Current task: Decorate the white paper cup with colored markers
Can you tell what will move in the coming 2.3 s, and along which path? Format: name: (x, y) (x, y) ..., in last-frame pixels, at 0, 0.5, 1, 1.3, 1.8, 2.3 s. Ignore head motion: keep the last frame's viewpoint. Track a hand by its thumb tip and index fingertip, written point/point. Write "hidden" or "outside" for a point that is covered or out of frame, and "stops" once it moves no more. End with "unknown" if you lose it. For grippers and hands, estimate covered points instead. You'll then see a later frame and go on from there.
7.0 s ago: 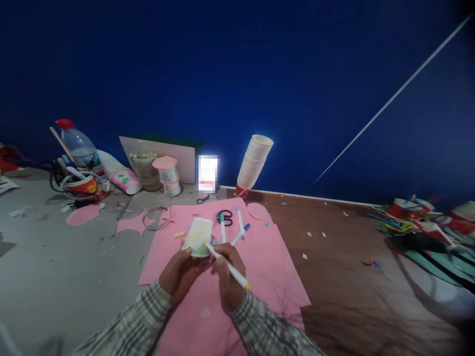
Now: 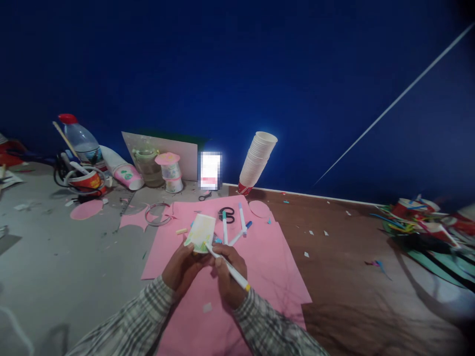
white paper cup with green and yellow drawings: (201, 232) (202, 233) (213, 244) (214, 244) (212, 244) (215, 248)
white marker with yellow end: hidden (237, 256) (237, 252) (237, 250) (238, 246) (242, 244)
left hand: (193, 244)/(201, 231) (191, 242)/(207, 234) (195, 249)/(218, 254) (197, 248)/(218, 247) (211, 266)/(208, 240) (197, 249)/(216, 244)

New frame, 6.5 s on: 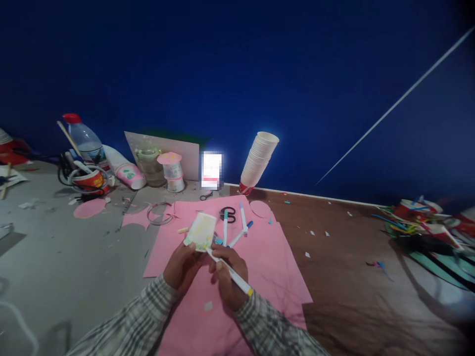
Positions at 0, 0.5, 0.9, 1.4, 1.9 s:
white paper cup with green and yellow drawings: (201, 231) (209, 239) (216, 246) (214, 243) (202, 231)
white marker with yellow end: hidden (241, 248) (240, 247) (247, 245) (229, 274)
left hand: (194, 244)/(202, 231) (210, 259)/(207, 234) (208, 261)/(215, 241) (199, 249)/(211, 241) (194, 241)/(201, 236)

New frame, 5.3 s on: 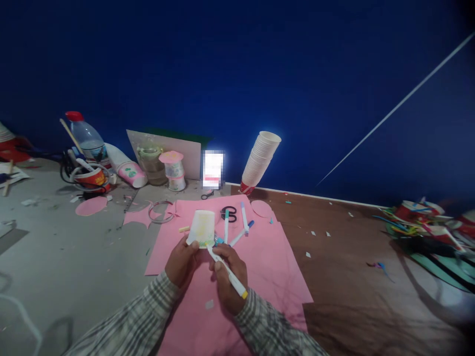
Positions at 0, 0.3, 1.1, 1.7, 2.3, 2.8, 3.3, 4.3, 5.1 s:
white paper cup with green and yellow drawings: (202, 228) (202, 228) (209, 235) (210, 236) (207, 232) stops
white marker with yellow end: hidden (233, 272) (245, 252) (247, 253) (240, 267) stops
left hand: (199, 243)/(202, 232) (199, 242)/(202, 232) (201, 248)/(212, 234) (199, 247)/(213, 233) (195, 241)/(207, 233) stops

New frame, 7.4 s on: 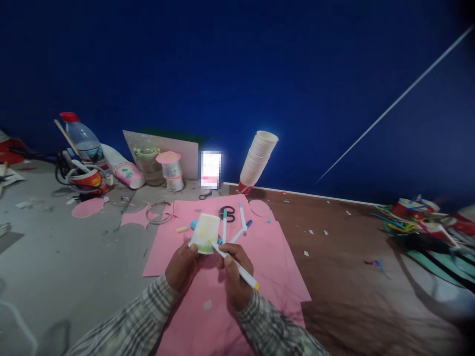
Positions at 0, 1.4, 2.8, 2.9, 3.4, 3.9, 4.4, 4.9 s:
white paper cup with green and yellow drawings: (205, 233) (205, 233) (206, 233) (205, 234) (205, 233) (204, 232) (203, 230) (199, 226)
right hand: (227, 257)/(220, 250) (229, 256)/(221, 249) (228, 256)/(222, 249) (228, 256)/(221, 249) (229, 255)/(221, 250) (233, 255)/(227, 244) (227, 251)/(228, 236) (225, 253)/(227, 237)

